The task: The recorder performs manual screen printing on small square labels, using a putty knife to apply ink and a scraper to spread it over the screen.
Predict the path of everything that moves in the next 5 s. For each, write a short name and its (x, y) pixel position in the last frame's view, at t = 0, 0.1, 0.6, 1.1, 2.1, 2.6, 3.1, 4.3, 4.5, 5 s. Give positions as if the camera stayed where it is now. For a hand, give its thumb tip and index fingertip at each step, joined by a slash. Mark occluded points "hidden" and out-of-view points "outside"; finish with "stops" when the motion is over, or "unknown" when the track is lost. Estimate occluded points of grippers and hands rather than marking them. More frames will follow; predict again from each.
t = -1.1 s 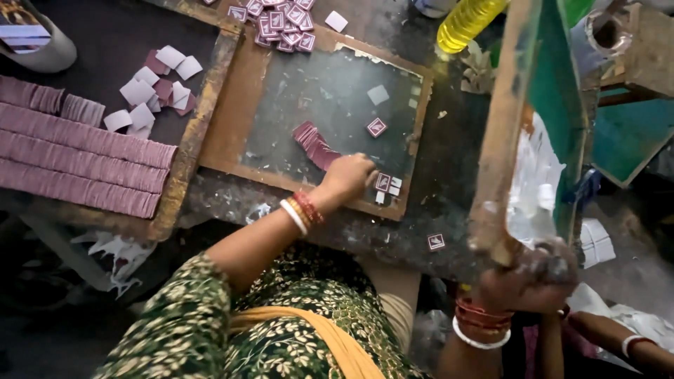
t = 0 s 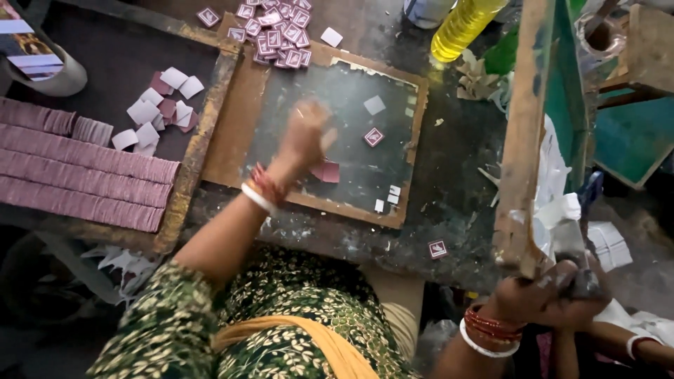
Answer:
wooden printing screen with green mesh: (550, 142) (544, 145) (543, 148) (540, 148) (464, 169) (544, 140) (546, 152) (463, 158) (460, 166) (473, 157)
ink-stained scraper: (567, 234) (561, 234) (560, 233) (548, 234) (398, 223) (564, 221) (575, 230) (395, 211) (394, 176) (420, 228)
small maroon square label: (329, 173) (327, 171) (379, 190) (382, 193) (380, 188) (379, 185) hidden hidden hidden hidden
left hand: (332, 137)/(327, 118) (336, 178)/(333, 164) (375, 200)/(381, 196) (379, 212)/(383, 209) (356, 249)/(345, 234) (376, 167)/(371, 164) (334, 178)/(329, 175) (358, 230)/(346, 226) (342, 237)/(330, 223) (367, 247)/(357, 233)
right hand: (568, 264)/(584, 261) (564, 265)/(580, 260) (562, 259)/(576, 254) (551, 257)/(565, 250) (399, 235)/(399, 223) (567, 254)/(581, 252) (577, 263)/(593, 259) (400, 215)/(402, 204) (389, 182)/(390, 175) (417, 230)/(420, 221)

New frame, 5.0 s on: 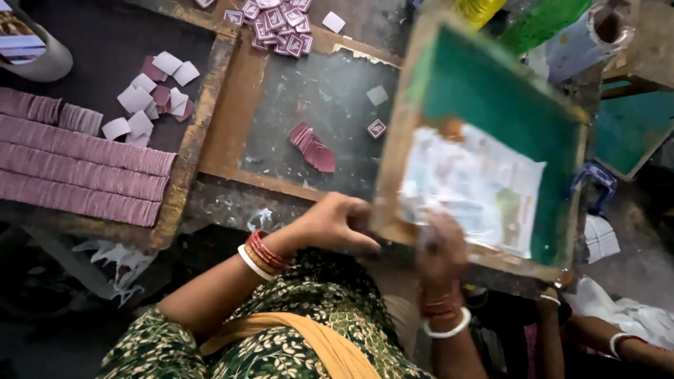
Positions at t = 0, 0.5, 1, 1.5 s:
wooden printing screen with green mesh: (484, 153) (561, 138) (555, 144) (559, 144)
ink-stained scraper: (427, 224) (585, 228) (581, 233) (575, 225)
small maroon square label: (324, 161) (324, 161) (330, 162) (384, 181)
left hand: (371, 244)/(361, 228) (381, 150)/(378, 147) (339, 168)/(336, 165) (380, 193)/(387, 189)
right hand: (423, 227)/(426, 217) (577, 257)/(600, 258) (583, 268)/(594, 260) (584, 258)/(595, 256)

